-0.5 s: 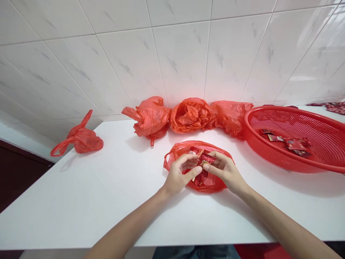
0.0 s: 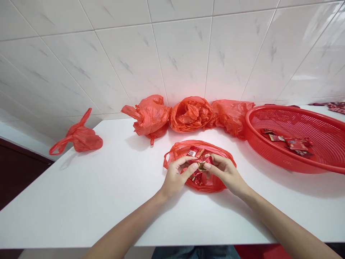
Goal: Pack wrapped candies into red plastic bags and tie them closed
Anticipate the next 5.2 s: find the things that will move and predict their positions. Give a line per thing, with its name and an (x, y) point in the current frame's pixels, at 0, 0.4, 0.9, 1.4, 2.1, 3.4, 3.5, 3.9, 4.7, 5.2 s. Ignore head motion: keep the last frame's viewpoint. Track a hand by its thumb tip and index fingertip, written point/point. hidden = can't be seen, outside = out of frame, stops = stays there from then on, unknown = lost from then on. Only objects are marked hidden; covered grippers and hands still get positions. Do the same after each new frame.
red plastic bag: (201, 168) (201, 168) (201, 168) (201, 168) (200, 172) (217, 183) (218, 184) (225, 203) (232, 192) hidden
red and gold wrapped candy: (201, 165) (200, 165) (200, 167) (194, 168) (194, 168) hidden hidden hidden hidden hidden
left hand: (198, 164)/(199, 160) (203, 169)/(204, 168) (201, 171)/(202, 169) (177, 160)/(180, 150) (179, 161)/(182, 151) (168, 142)/(172, 138) (162, 135)/(167, 132) (206, 162)/(214, 153) (219, 173)/(227, 166) (238, 106)/(241, 113)
right hand: (204, 164)/(206, 170) (205, 165)/(207, 171) (204, 166)/(204, 173) (216, 160)/(215, 146) (208, 161)/(206, 149) (255, 147)/(244, 136) (258, 142)/(245, 132) (234, 144)/(225, 138) (242, 143)/(236, 136) (257, 150)/(240, 121)

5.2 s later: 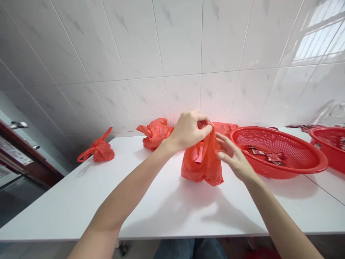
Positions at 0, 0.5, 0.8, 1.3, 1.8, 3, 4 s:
red plastic bag: (202, 160) (210, 163) (207, 153) (204, 157) (202, 153) (190, 160) (184, 153)
left hand: (206, 123)/(209, 127) (191, 127)/(200, 128) (185, 121)/(189, 122) (193, 150)/(182, 132) (192, 133)/(195, 136) (192, 135)/(189, 150) (184, 133)/(185, 136)
right hand: (220, 147)/(216, 133) (221, 140)/(219, 142) (223, 137)/(224, 137) (219, 138)/(213, 141) (214, 130)/(219, 140) (197, 144)/(191, 143) (195, 131)/(191, 135)

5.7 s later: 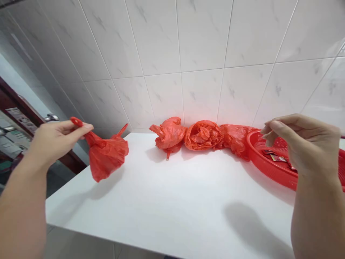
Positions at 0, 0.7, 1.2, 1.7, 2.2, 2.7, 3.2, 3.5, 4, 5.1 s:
red plastic bag: (105, 157) (94, 166) stops
bundle of red plastic bags: (203, 136) (203, 136) (206, 135) (212, 137) (212, 158) (208, 152) (197, 139) (207, 137) (205, 136) (205, 136)
red plastic bag: hidden hidden hidden hidden (219, 136) (232, 128) (248, 126) (254, 153) (223, 152) (207, 152)
left hand: (87, 126)/(88, 130) (181, 137)/(185, 135) (209, 127)/(206, 127) (219, 116)/(217, 118) (222, 146)/(217, 124) (207, 148)/(207, 127) (205, 133)/(197, 121) (220, 121)/(216, 115) (214, 124)/(213, 125) (202, 146)/(207, 133)
right hand: (268, 122)/(269, 128) (244, 135)/(243, 138) (243, 134)/(238, 134) (223, 140)/(223, 122) (227, 130)/(222, 134) (265, 117)/(260, 122) (340, 111)/(338, 112) (260, 117)/(255, 119) (220, 141)/(218, 138) (238, 148)/(231, 149)

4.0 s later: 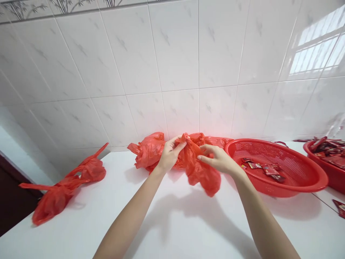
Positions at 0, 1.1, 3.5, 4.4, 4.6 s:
red plastic bag: (201, 167) (186, 169) (229, 191) (221, 188) (218, 189)
red plastic colander: (275, 167) (275, 167) (275, 167) (261, 141) (245, 139)
pile of red wrapped candies: (264, 169) (264, 169) (264, 169) (240, 160) (232, 166)
left hand: (188, 141)/(189, 141) (179, 163)/(184, 150) (197, 196)/(198, 190) (193, 190)/(200, 180) (187, 188)/(197, 181)
right hand: (198, 156)/(197, 153) (215, 162)/(209, 163) (252, 176)/(248, 186) (254, 181)/(257, 188) (249, 178)/(252, 184)

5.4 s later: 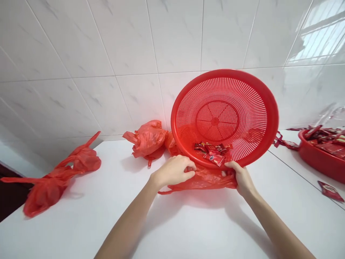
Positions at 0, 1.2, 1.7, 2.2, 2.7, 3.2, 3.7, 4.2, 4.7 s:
red plastic colander: (224, 120) (235, 111) (222, 121) (264, 105) (289, 147) (280, 151) stops
pile of red wrapped candies: (212, 152) (215, 150) (207, 170) (199, 174) (190, 179) (193, 182) (200, 190) (203, 189) (199, 186)
right hand: (225, 164)/(228, 173) (229, 165)/(231, 176) (227, 165)/(229, 178) (242, 157)/(242, 163) (260, 158)/(264, 159) (246, 154)/(239, 158) (210, 189)/(205, 193) (219, 200)/(207, 175) (209, 177)/(209, 185)

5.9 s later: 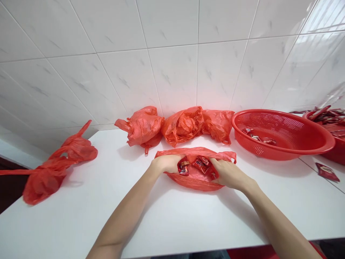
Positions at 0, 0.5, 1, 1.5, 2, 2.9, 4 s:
red plastic bag: (197, 169) (198, 169) (200, 166) (196, 167) (184, 151) (158, 157) (175, 160)
left hand: (185, 175)/(183, 167) (181, 176)/(185, 169) (176, 163)/(186, 147) (161, 160)/(167, 139) (164, 130)/(159, 109) (152, 119)/(143, 104) (170, 123)/(169, 120)
right hand: (216, 178)/(209, 166) (221, 171)/(215, 171) (216, 154)/(217, 136) (227, 142)/(224, 133) (218, 111)/(214, 97) (172, 129)/(171, 140) (175, 131)/(181, 141)

